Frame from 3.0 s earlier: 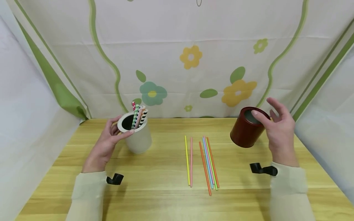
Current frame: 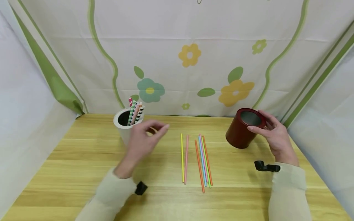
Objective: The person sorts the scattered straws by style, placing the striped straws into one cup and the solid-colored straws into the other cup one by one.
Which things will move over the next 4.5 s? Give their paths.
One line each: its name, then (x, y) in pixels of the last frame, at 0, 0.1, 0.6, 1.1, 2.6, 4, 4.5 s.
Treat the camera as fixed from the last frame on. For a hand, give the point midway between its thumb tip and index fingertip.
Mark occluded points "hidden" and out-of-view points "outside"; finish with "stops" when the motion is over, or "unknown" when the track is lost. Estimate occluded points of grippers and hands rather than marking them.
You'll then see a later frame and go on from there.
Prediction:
yellow straw: (183, 158) (183, 158) (184, 158) (185, 158) (187, 149) (224, 101) (234, 110)
left hand: (166, 127) (176, 131) (184, 144) (186, 145) (188, 134) (215, 91) (226, 97)

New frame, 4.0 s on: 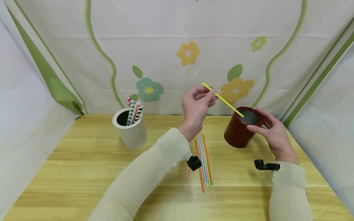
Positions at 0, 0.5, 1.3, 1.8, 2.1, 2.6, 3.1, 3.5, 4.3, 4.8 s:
yellow straw: (223, 100) (233, 108) (240, 116) stops
left hand: (214, 89) (225, 96) (232, 107) (236, 110) (236, 110) (237, 110) (237, 111) (237, 111) (213, 136) (189, 146)

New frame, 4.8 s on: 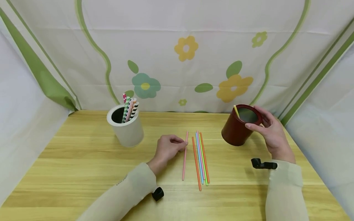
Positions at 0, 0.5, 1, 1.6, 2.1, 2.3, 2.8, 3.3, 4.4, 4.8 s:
pink straw: (185, 156) (185, 156) (186, 156) (185, 155) (186, 154) (187, 153) (187, 152) (186, 148) stops
left hand: (186, 144) (188, 145) (188, 145) (187, 145) (186, 142) (185, 141) (185, 139) (183, 135) stops

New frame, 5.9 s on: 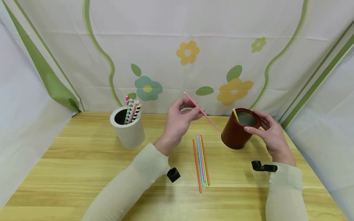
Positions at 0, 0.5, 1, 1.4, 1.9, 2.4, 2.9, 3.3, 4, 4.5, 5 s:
pink straw: (202, 112) (218, 104) (227, 108) (231, 113) (233, 117) stops
left hand: (199, 106) (214, 98) (223, 101) (228, 106) (231, 112) (232, 114) (231, 113) (229, 115) (199, 137) (196, 147) (197, 148)

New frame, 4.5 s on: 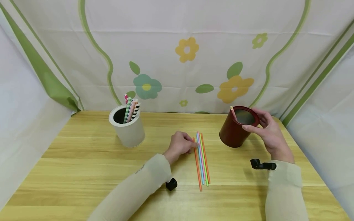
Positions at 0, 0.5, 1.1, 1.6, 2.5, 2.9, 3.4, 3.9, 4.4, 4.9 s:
orange straw: (197, 164) (199, 164) (200, 165) (197, 164) (195, 161) (194, 159) (194, 155) (197, 136) (205, 112) (220, 100)
left hand: (196, 145) (197, 147) (198, 147) (197, 146) (192, 140) (191, 139) (188, 136) (187, 118) (196, 98) (212, 87)

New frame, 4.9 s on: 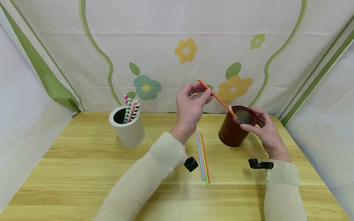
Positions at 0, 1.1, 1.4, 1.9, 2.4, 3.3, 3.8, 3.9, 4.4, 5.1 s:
orange straw: (218, 99) (233, 114) stops
left hand: (210, 88) (230, 106) (232, 109) (233, 112) (234, 113) (234, 113) (230, 114) (226, 116) (201, 126) (198, 139)

